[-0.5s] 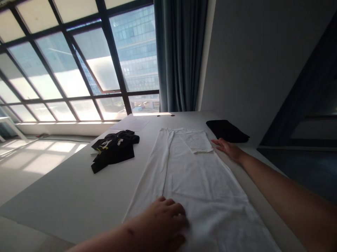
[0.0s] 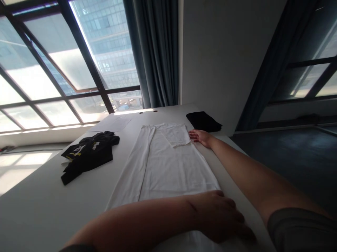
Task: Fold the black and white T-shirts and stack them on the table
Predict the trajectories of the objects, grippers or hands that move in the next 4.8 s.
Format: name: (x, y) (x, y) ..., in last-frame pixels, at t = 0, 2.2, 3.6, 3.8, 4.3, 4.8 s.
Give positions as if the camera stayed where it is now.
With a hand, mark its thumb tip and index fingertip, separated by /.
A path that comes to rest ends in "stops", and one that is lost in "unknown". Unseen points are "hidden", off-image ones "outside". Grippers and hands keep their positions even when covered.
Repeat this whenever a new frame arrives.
white T-shirt: (168, 175) (139, 182) (135, 192) (137, 192) (134, 194) (126, 199)
left hand: (232, 234)/(252, 235) outside/(124, 249) (81, 245)/(100, 236) (85, 241)/(106, 228) outside/(107, 237) (80, 240)/(92, 242)
right hand: (193, 131)/(187, 133) (155, 163)/(150, 162) outside (167, 238)/(150, 233) outside outside

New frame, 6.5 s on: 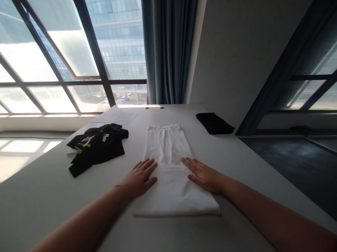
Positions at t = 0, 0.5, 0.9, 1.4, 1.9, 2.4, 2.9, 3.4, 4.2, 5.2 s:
white T-shirt: (171, 172) (173, 188) (173, 193) (174, 190) (178, 201) (177, 204) (174, 200) (172, 195) (166, 157) (175, 185)
left hand: (155, 179)/(158, 165) (152, 182)/(151, 177) (150, 147)/(148, 142) (151, 137)/(151, 129) (143, 179)/(152, 174) (157, 171)/(158, 159) (152, 161)/(153, 152) outside/(172, 235) (141, 172)/(147, 171) (146, 165)/(146, 164)
right hand: (187, 177)/(180, 161) (193, 181)/(188, 176) (183, 145)/(181, 142) (182, 133)/(182, 130) (205, 173)/(196, 176) (188, 169)/(181, 158) (189, 165)/(184, 157) outside/(202, 241) (192, 175)/(188, 176) (193, 162)/(194, 162)

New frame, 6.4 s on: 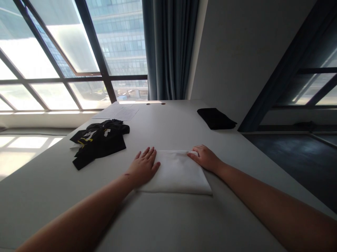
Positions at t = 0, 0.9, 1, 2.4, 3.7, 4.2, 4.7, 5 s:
white T-shirt: (173, 172) (173, 172) (173, 172) (164, 188) (215, 113) stops
left hand: (159, 163)/(157, 152) (156, 159)/(157, 150) (156, 159)/(157, 151) (160, 160)/(158, 164) (156, 160)/(156, 164) (154, 157)/(154, 160) (100, 138)/(87, 133) (90, 137)/(89, 136)
right hand: (187, 153)/(191, 156) (188, 157)/(183, 153) (188, 158)/(184, 153) (187, 169)/(178, 162) (221, 122)/(227, 116) (219, 124)/(222, 125) (212, 136)/(212, 135) (200, 153)/(198, 152)

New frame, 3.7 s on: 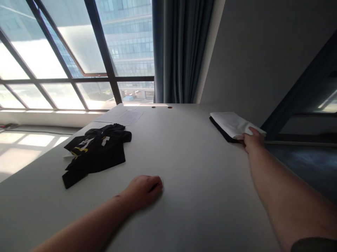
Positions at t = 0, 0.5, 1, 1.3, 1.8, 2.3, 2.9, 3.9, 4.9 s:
white T-shirt: (235, 124) (236, 125) (243, 129) stops
black T-shirt with white and yellow print: (96, 153) (96, 153) (96, 154) (96, 152) (128, 177) (163, 186) (160, 184) (153, 172) (151, 171)
left hand: (159, 186)/(159, 190) (156, 181)/(156, 184) (94, 149)/(80, 142) (82, 148)/(82, 146) (162, 214)/(172, 210) (156, 199)/(164, 185) (151, 189)/(158, 186) (149, 175)/(150, 173) (146, 171)/(145, 159)
right hand: (241, 134)/(249, 126) (239, 137)/(242, 138) (231, 152)/(230, 151) (218, 179)/(213, 176) (215, 179)/(210, 176) (201, 206)/(191, 195) (211, 185)/(202, 181) (205, 211)/(207, 214) (223, 202)/(201, 184)

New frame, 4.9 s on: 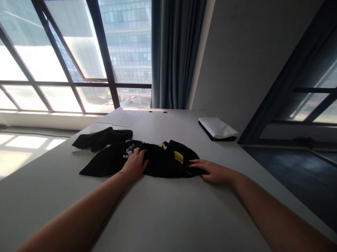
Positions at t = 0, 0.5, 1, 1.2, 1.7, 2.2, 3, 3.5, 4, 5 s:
black T-shirt with white and yellow print: (150, 160) (148, 157) (150, 160) (150, 160) (158, 178) (180, 196) (163, 182) (163, 177) (165, 179) (168, 161)
left hand: (146, 159)/(146, 150) (135, 153)/(132, 141) (147, 159)/(149, 149) (148, 162)/(147, 150) (156, 176)/(161, 170) (159, 173)/(153, 168) (152, 164)/(154, 160) (147, 162)/(149, 155) (157, 177)/(152, 168) (152, 188)/(155, 178)
right hand: (203, 177)/(188, 167) (201, 168)/(193, 164) (197, 160)/(195, 161) (190, 175)/(182, 164) (196, 182)/(194, 185) unknown

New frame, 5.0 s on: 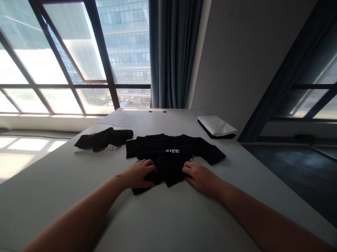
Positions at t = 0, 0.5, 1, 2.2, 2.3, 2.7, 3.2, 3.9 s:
black T-shirt with white and yellow print: (168, 158) (170, 161) (171, 180) (169, 150) (169, 150) (169, 151) (175, 163) (177, 183)
left hand: (153, 185)/(156, 175) (148, 154)/(145, 161) (151, 177)/(156, 166) (139, 146)/(139, 150) (140, 158)/(140, 152) (140, 157)/(138, 141) (112, 146)/(111, 154) (159, 193)/(169, 178)
right hand: (185, 179)/(183, 177) (204, 151)/(205, 153) (193, 166)/(187, 161) (190, 149)/(187, 149) (187, 167)/(182, 163) (193, 177)/(191, 177) (223, 159)/(224, 170) (205, 192)/(211, 194)

